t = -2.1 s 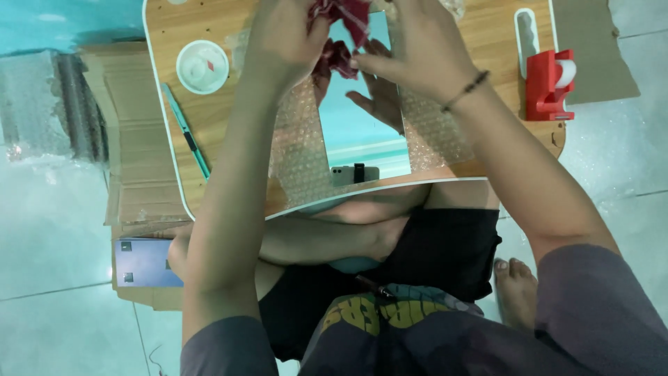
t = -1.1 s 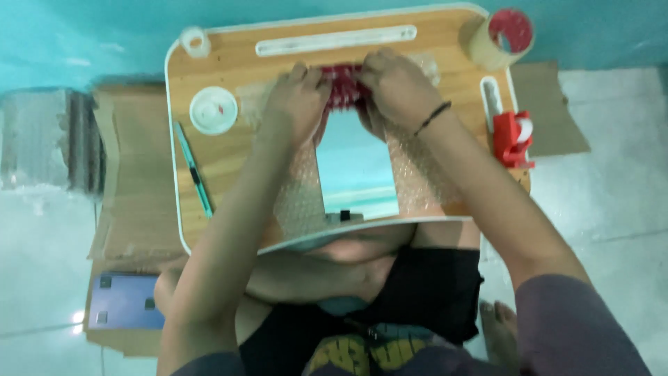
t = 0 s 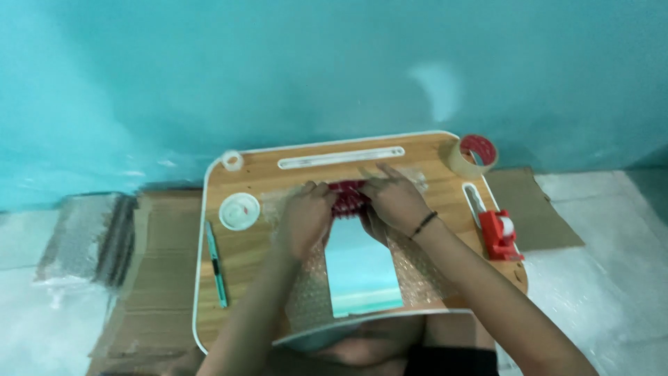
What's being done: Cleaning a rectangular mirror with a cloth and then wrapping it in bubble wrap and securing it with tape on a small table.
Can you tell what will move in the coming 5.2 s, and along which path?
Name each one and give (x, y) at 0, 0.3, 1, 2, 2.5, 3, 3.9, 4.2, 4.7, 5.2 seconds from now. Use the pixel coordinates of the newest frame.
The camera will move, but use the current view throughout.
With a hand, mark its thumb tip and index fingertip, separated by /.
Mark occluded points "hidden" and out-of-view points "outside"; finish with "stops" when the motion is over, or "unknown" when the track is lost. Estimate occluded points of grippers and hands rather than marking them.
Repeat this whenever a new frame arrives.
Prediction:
red and white plaid cloth: (349, 196) (349, 185) (351, 185) (356, 187) (346, 183) (345, 200) (346, 174) stops
left hand: (328, 205)/(332, 203) (327, 194)/(332, 190) (327, 193)/(334, 191) (337, 194)/(345, 181) (323, 195)/(333, 185) (329, 213)/(333, 200) (327, 180)/(334, 173) (329, 179)/(337, 171) (330, 184)/(337, 176) (333, 192)/(338, 175)
right hand: (368, 195)/(366, 194) (376, 188)/(369, 181) (377, 192)/(371, 183) (372, 191)/(364, 182) (378, 186)/(368, 176) (368, 201)/(353, 189) (366, 171)/(363, 172) (364, 171)/(360, 172) (362, 177)/(360, 176) (356, 182)/(352, 177)

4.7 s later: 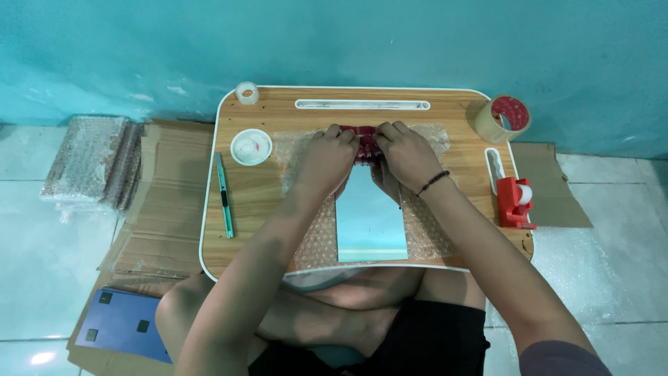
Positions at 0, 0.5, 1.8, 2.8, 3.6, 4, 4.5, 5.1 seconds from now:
red and white plaid cloth: (366, 142) (367, 145) (376, 227) (385, 304) (421, 314) (389, 257) (359, 153) (363, 157)
left hand: (347, 150)/(355, 142) (349, 158)/(356, 142) (357, 238)/(364, 230) (366, 324)/(376, 303) (404, 336)/(408, 297) (375, 269)/(380, 245) (339, 152)/(345, 141) (345, 167)/(347, 155)
right hand: (383, 145)/(380, 143) (377, 149)/(372, 144) (395, 227)/(384, 226) (408, 307)/(399, 289) (424, 329)/(410, 325) (410, 265)/(404, 240) (380, 144)/(379, 145) (378, 159)/(375, 157)

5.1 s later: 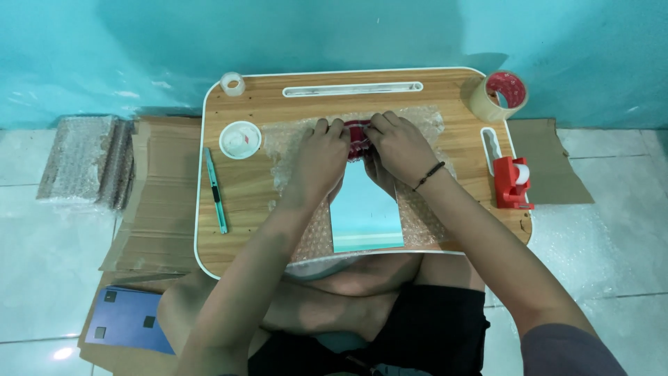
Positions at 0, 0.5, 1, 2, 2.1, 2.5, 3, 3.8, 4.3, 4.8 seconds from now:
red and white plaid cloth: (358, 137) (359, 140) (362, 165) (377, 333) (372, 328) (369, 223) (359, 135) (365, 152) (360, 133) (364, 135)
left hand: (340, 148)/(341, 136) (345, 141)/(348, 127) (343, 175)/(350, 159) (354, 332)/(360, 322) (351, 330)/(356, 323) (348, 230)/(353, 212) (338, 141)/(341, 135) (343, 167)/(351, 143) (346, 147)/(344, 142) (349, 144)/(346, 139)
right hand: (373, 138)/(370, 137) (369, 134)/(366, 131) (375, 166)/(371, 163) (393, 336)/(399, 335) (390, 334)/(395, 329) (401, 220)/(390, 211) (376, 140)/(370, 124) (375, 150)/(370, 145) (371, 140)/(368, 136) (374, 135)/(370, 134)

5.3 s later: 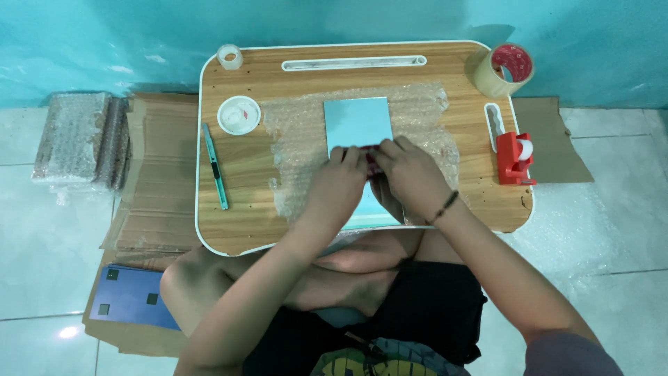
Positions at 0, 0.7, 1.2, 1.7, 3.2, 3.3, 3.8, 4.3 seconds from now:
red and white plaid cloth: (371, 159) (383, 311) (381, 300) (396, 242) (387, 253) (385, 256) (386, 249) (392, 234)
left hand: (353, 170)/(356, 157) (363, 315)/(370, 303) (365, 302)/(367, 299) (387, 273)/(383, 254) (353, 234)/(363, 235) (348, 239)/(354, 241) (353, 226)/(365, 222) (369, 237)/(365, 234)
right hand: (383, 163)/(376, 162) (398, 306)/(394, 307) (388, 302)/(384, 288) (430, 258)/(421, 233) (417, 235)/(413, 238) (415, 231)/(410, 235) (422, 234)/(409, 215) (410, 238)/(418, 212)

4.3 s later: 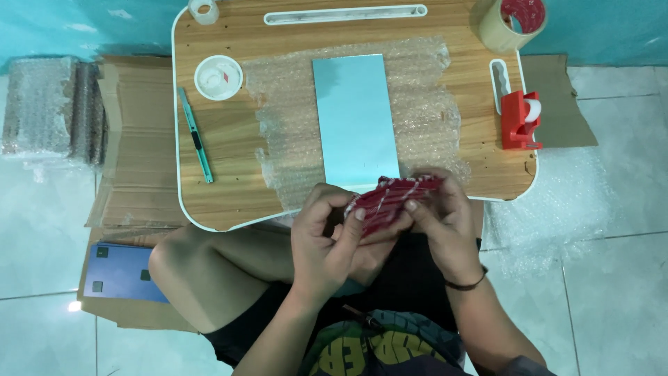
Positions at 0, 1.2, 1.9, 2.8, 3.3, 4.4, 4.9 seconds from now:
red and white plaid cloth: (386, 203) (359, 183) (342, 149) (365, 173) (338, 180) (315, 118) (317, 106)
left hand: (361, 208)/(357, 204) (272, 189)/(271, 197) (335, 193)/(331, 159) (374, 226)/(370, 182) (354, 241)/(338, 196) (360, 250)/(361, 247) (360, 249)/(360, 244)
right hand: (406, 205)/(414, 178) (456, 164)/(435, 160) (378, 189)/(372, 155) (379, 219)/(383, 178) (356, 206)/(355, 171) (315, 116)/(316, 73) (316, 101)/(319, 61)

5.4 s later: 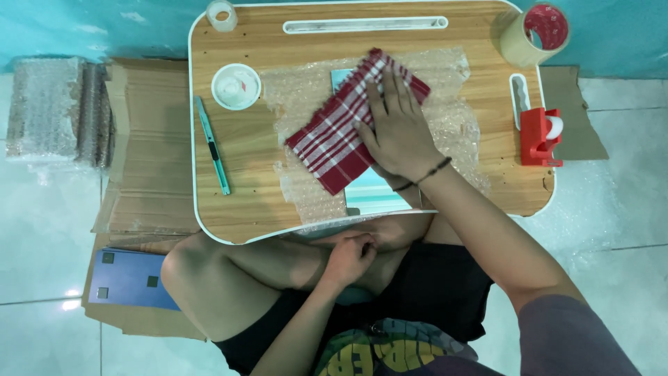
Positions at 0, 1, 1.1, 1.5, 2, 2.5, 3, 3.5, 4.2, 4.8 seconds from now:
red and white plaid cloth: (353, 122) (316, 127) (329, 130) (336, 91) (354, 186) (376, 173) (389, 206) (391, 238) (331, 80) (345, 168)
left hand: (371, 252)/(374, 248) (368, 251)/(370, 246) (369, 252)/(371, 247) (368, 250)/(371, 245) (374, 257)/(374, 251) (361, 206)/(364, 180) (383, 220)/(371, 215) (373, 229)/(376, 228) (335, 105)/(340, 79) (348, 209)/(358, 172)
right hand: (358, 120)/(373, 78) (326, 132)/(317, 94) (342, 136)/(343, 95) (340, 100)/(347, 63) (371, 205)/(353, 180) (385, 209)/(386, 192) (411, 205)/(407, 193) (409, 212)/(402, 219) (413, 213)/(408, 144) (407, 208)/(405, 143)

